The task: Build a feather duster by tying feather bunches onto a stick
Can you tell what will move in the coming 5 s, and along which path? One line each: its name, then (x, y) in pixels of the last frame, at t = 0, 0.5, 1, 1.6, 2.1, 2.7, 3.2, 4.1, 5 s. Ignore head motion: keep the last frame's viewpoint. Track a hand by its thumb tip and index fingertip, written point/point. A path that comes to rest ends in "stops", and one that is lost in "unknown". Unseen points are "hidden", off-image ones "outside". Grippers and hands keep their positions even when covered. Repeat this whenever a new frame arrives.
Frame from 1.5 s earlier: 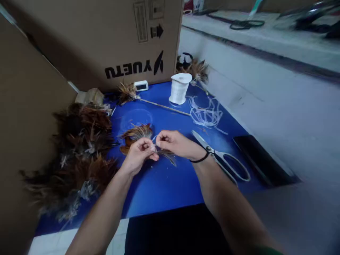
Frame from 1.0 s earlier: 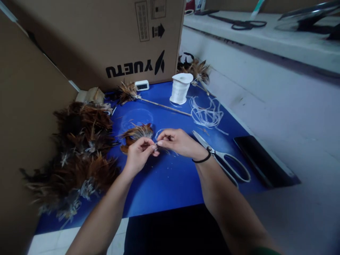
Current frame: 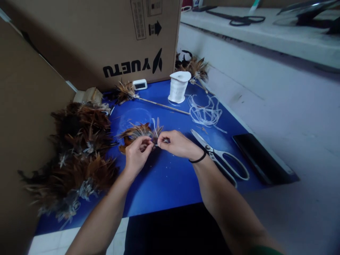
small tied feather bunch: (156, 136) (153, 135) (152, 132) (152, 131) (154, 133) (157, 132) (157, 134) (155, 143) (157, 149)
short piece of white string: (155, 125) (158, 125) (165, 152) (165, 151) (166, 152) (166, 153) (167, 154) hidden hidden
left hand: (152, 145)/(151, 140) (151, 144)/(148, 138) (148, 142)/(145, 138) (149, 141)/(148, 135) (151, 142)/(151, 143) (152, 145)/(149, 138) (150, 144)/(149, 143) (151, 144)/(151, 143) (158, 149)/(154, 147)
right hand: (161, 144)/(159, 146) (156, 145)/(155, 146) (149, 141)/(152, 142) (152, 140)/(155, 140) (150, 139)/(155, 141) (151, 140)/(154, 140) (152, 143)/(152, 142) (156, 142)/(154, 144) (161, 141)/(158, 146)

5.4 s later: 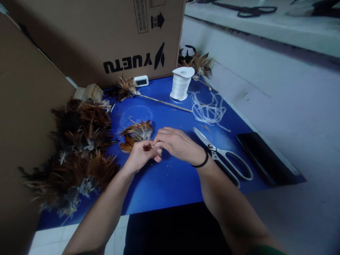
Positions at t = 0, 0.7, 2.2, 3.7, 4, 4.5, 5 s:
small tied feather bunch: (159, 151) (160, 143) (160, 147) (153, 145) (152, 144) (152, 143) (159, 150)
short piece of white string: hidden (159, 149) (155, 136) (153, 135) (155, 133) (157, 130) (157, 130)
left hand: (163, 150)/(159, 150) (156, 145)/(153, 144) (157, 145)/(153, 145) (154, 143)/(151, 144) (154, 144)/(148, 143) (153, 144)/(144, 141) (152, 142)/(140, 138)
right hand: (157, 141)/(156, 147) (167, 161)/(161, 163) (166, 142)/(161, 142) (154, 144)/(158, 149) (157, 143)/(155, 146) stops

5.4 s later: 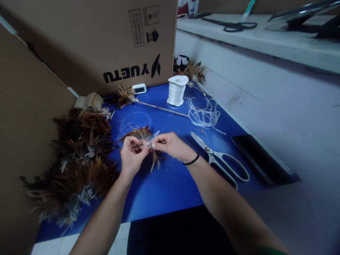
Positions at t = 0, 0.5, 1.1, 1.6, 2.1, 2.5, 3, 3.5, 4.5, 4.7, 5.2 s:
small tied feather bunch: (154, 155) (152, 154) (152, 154) (151, 154) (149, 147) (149, 147) (148, 146) (148, 145) (147, 144) (146, 143) (146, 141)
short piece of white string: (155, 135) (154, 136) (152, 137) (151, 133) (153, 133) (153, 133) (153, 135) (152, 135) (149, 138) stops
left hand: (150, 147)/(137, 143) (150, 147)/(138, 143) (148, 144)/(135, 142) (148, 144)/(136, 143) (148, 146)/(148, 143) (148, 146)/(148, 142) (146, 145)/(145, 144) (145, 144)/(145, 143) (145, 144)/(140, 141) stops
right hand: (152, 146)/(152, 148) (153, 147)/(154, 150) (153, 144)/(154, 145) (153, 143)/(154, 144) (153, 144)/(151, 147) (153, 144)/(151, 147) (152, 143)/(150, 145) (152, 143)/(150, 146) (153, 142)/(153, 143) (151, 142)/(149, 140) (153, 142)/(151, 144)

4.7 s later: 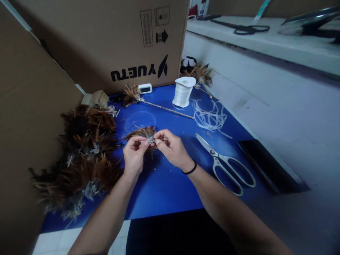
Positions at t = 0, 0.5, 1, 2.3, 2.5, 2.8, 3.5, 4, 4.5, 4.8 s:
small tied feather bunch: (151, 142) (152, 140) (150, 137) (154, 133) (148, 130) (144, 129) (150, 133) stops
short piece of white string: (152, 138) (153, 138) (153, 134) (164, 131) (163, 129) (160, 131) (163, 142) (165, 150) (170, 148) (170, 146)
large silver scissors: (222, 160) (222, 160) (222, 160) (222, 160) (222, 160) (222, 160) (222, 160) (222, 160) (219, 159) (227, 166)
left hand: (149, 142)/(144, 139) (150, 143)/(144, 139) (144, 137)/(153, 146) (155, 143)/(154, 145) (151, 139)/(151, 141) (149, 139)/(149, 140) (154, 142)/(153, 145) (146, 141)/(142, 144) (151, 141)/(145, 146) (153, 142)/(149, 145)
right hand: (156, 141)/(154, 140) (158, 141)/(156, 143) (157, 143)/(153, 143) (163, 129)/(160, 136) (169, 126)/(164, 127) (167, 128)/(165, 131) (152, 139)/(152, 140) (215, 166)/(208, 161) (233, 178)/(224, 160) (235, 182)/(227, 165)

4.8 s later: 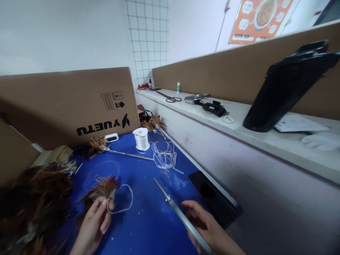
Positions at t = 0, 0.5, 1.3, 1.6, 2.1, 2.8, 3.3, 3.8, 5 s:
small tied feather bunch: (107, 190) (100, 193) (94, 193) (94, 193) (96, 192) (100, 192) (101, 193) (93, 193) (109, 195)
short piece of white string: (129, 200) (122, 200) (119, 208) (120, 207) (121, 206) (127, 204) (127, 208) (121, 219) hidden
large silver scissors: (178, 211) (146, 254) outside outside outside (114, 247) (116, 249) (144, 219) (160, 192)
left hand: (109, 201)/(107, 205) (103, 202)/(102, 203) (94, 207)/(92, 207) (94, 206)/(91, 207) (97, 207)/(93, 208) (103, 205)/(99, 207) (104, 207)/(101, 208) (97, 204)/(94, 206) (114, 209)/(113, 211)
right hand: (185, 230)/(180, 208) outside outside outside outside outside outside (144, 228)/(141, 210) (121, 216)/(123, 202)

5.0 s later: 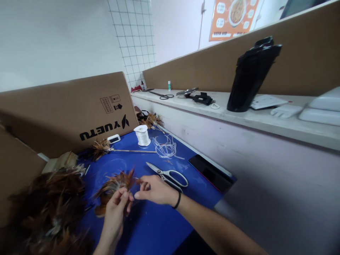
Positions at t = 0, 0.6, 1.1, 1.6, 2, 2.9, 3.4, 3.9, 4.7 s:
small tied feather bunch: (123, 182) (127, 180) (124, 180) (125, 180) (140, 191) outside outside hidden hidden
loose brown feather bunch: (108, 193) (108, 193) (108, 193) (108, 193) (108, 193) (108, 193) (108, 193) (108, 193) (91, 194)
short piece of white string: hidden hidden (139, 198) (138, 197) (136, 198) (131, 199) (131, 200) (133, 192) (130, 184)
left hand: (129, 192)/(129, 196) (132, 191)/(131, 197) (128, 190)/(128, 192) (131, 189)/(129, 193) (138, 205)/(137, 208) outside outside outside/(85, 236) (112, 189)/(115, 180)
right hand: (137, 197)/(136, 187) (125, 187)/(128, 189) (135, 169)/(130, 183) (135, 171)/(131, 185) (133, 174)/(132, 186) (130, 182)/(132, 192) (131, 183)/(131, 194) (132, 191)/(130, 195) (135, 182)/(132, 185)

